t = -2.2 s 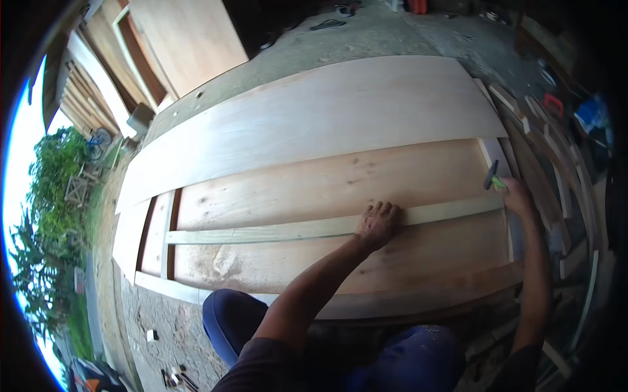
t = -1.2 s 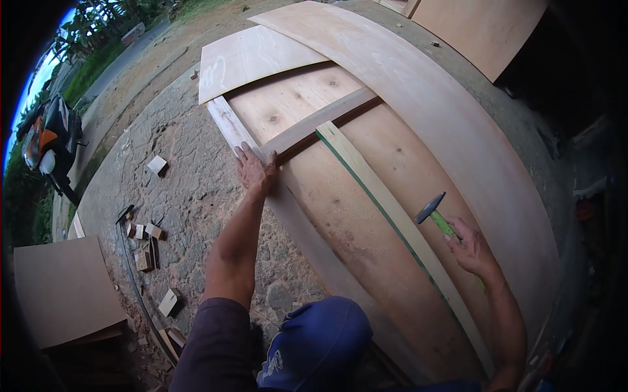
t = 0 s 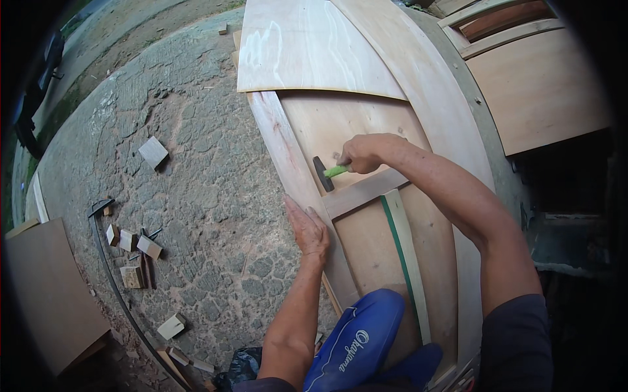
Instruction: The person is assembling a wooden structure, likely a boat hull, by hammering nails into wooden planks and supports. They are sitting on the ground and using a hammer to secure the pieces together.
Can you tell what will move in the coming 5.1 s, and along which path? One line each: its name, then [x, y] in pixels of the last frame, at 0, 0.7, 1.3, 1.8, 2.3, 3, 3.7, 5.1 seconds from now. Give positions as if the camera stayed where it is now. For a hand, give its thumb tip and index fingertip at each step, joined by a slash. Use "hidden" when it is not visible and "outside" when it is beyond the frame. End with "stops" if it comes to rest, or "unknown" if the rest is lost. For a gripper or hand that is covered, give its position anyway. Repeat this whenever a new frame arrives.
hammer with green handle: [334, 171] [418, 182] [398, 204] [393, 204] [391, 204] [388, 208] [388, 207] [402, 272]
left hand: [310, 210]/[286, 197] [320, 205]/[283, 195] [326, 208]/[288, 189] unknown
right hand: [348, 157]/[339, 156] [419, 205]/[423, 187] [403, 234]/[410, 210] [398, 233]/[408, 210] [396, 236]/[403, 212] [393, 236]/[398, 214] [391, 238]/[397, 215] [401, 297]/[407, 281]

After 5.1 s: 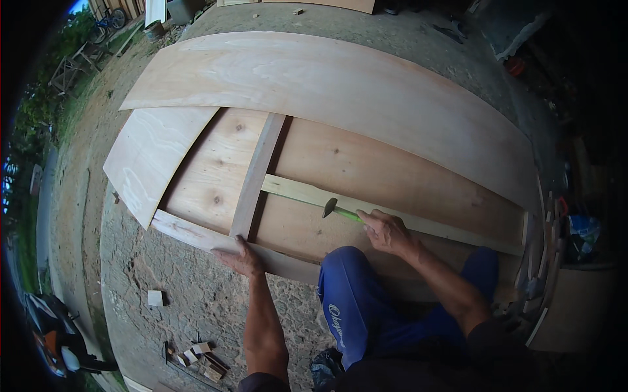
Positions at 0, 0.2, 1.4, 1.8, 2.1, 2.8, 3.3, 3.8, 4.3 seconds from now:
hammer with green handle: [344, 213] [294, 238] [461, 185] [508, 269] [509, 261] [504, 268] [525, 263] [527, 257] [529, 253]
long pale wooden slat with green edge: [392, 218] [392, 218] [392, 218] [392, 218] [403, 202] [403, 201] [408, 200] [418, 202] [423, 208]
right hand: [367, 231]/[357, 214] [326, 239]/[307, 230] [469, 213]/[469, 205] [503, 264]/[501, 265] [507, 255]/[506, 256] [498, 267]/[494, 266] [509, 276]/[523, 270] [511, 273]/[525, 263] [515, 268]/[527, 259]

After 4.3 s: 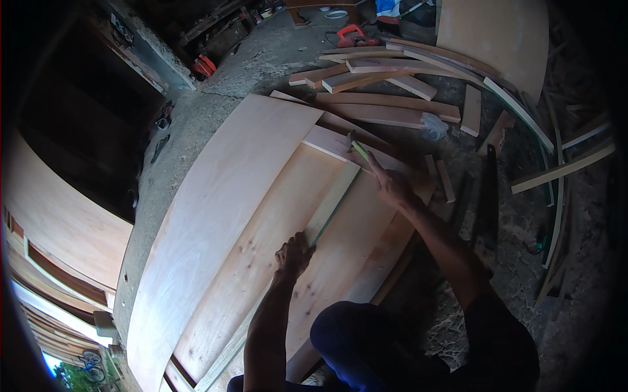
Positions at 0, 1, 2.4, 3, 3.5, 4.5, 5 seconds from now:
hammer with green handle: [360, 151] [332, 202] [271, 349] stops
long pale wooden slat with green edge: [278, 274] [302, 259] stops
wooden nail box with two compartments: hidden hidden hidden outside outside [479, 331] [464, 339]
left hand: [316, 246]/[301, 238] [299, 260]/[283, 234] outside outside outside outside [214, 369]/[216, 339]
right hand: [380, 180]/[371, 153] [352, 221]/[345, 196] [268, 318]/[265, 311] [453, 345]/[455, 336] [478, 367]/[471, 353] [489, 299]/[498, 292] [451, 349]/[451, 340]

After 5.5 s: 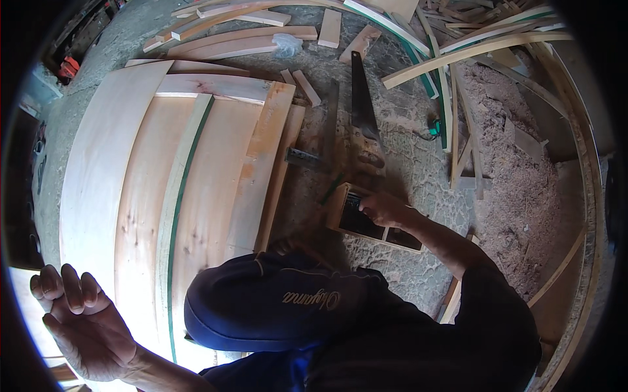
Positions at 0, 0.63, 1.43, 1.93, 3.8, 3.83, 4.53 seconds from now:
hammer with green handle: [191, 337] [191, 337] [191, 337] [191, 337] [191, 337] [191, 337] outside
handful of nails: hidden hidden [358, 200] [279, 181] [164, 284] [167, 287] outside
left hand: [50, 320]/[46, 287] [49, 320]/[36, 280] [91, 241]/[94, 212] [149, 210]/[177, 189] [168, 286]/[175, 278] [171, 291]/[178, 283] outside
right hand: [367, 212]/[362, 210] [359, 220]/[358, 219] [361, 211]/[364, 214] [277, 179]/[279, 187] [159, 280]/[158, 280] [166, 284]/[164, 283] [218, 386]/[214, 378]

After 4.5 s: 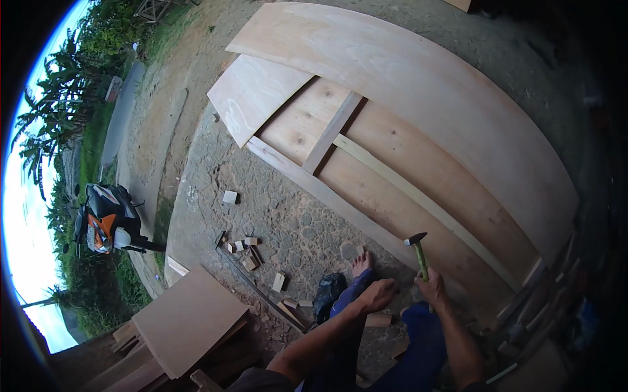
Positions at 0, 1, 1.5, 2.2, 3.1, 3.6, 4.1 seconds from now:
hammer with green handle: [420, 255] [332, 244] [308, 219] [334, 219] [373, 160] [366, 142] [374, 132]
handful of nails: [394, 290] [293, 262] [305, 198] [318, 127] [347, 136] stops
left hand: [396, 288]/[395, 290] [289, 263]/[295, 260] [256, 201]/[255, 201] [320, 119]/[321, 123] [352, 133]/[347, 137] stops
right hand: [418, 277]/[421, 274] [304, 263]/[307, 269] [284, 227]/[276, 231] [313, 221]/[304, 230] [362, 172]/[367, 170] [359, 157]/[371, 147] [367, 150]/[376, 140]

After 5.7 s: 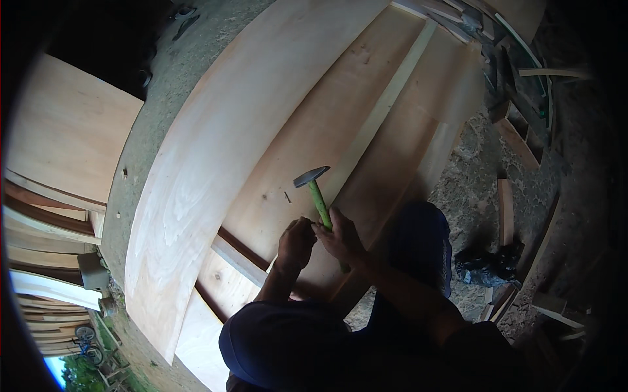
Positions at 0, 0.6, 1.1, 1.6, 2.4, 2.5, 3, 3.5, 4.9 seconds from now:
hammer with green handle: [318, 197] [318, 175] [382, 139] [473, 191] [387, 146] [328, 187] [301, 234] [287, 240] [312, 225]
handful of nails: [313, 225] [349, 193] [387, 158] [461, 196] hidden hidden hidden hidden hidden
left hand: [308, 221]/[310, 223] [276, 199]/[276, 195] [395, 146]/[396, 155] [466, 173]/[454, 171] [291, 284]/[254, 264] [292, 279]/[257, 260] [283, 283]/[263, 263] [276, 285]/[259, 264] [254, 249]/[253, 244]
right hand: [314, 224]/[325, 220] [327, 210]/[340, 208] [391, 156]/[389, 162] [471, 193]/[467, 192] [381, 181]/[378, 175] [332, 215]/[329, 211] [304, 253]/[306, 237] [467, 195]/[467, 191] [281, 226]/[276, 223]

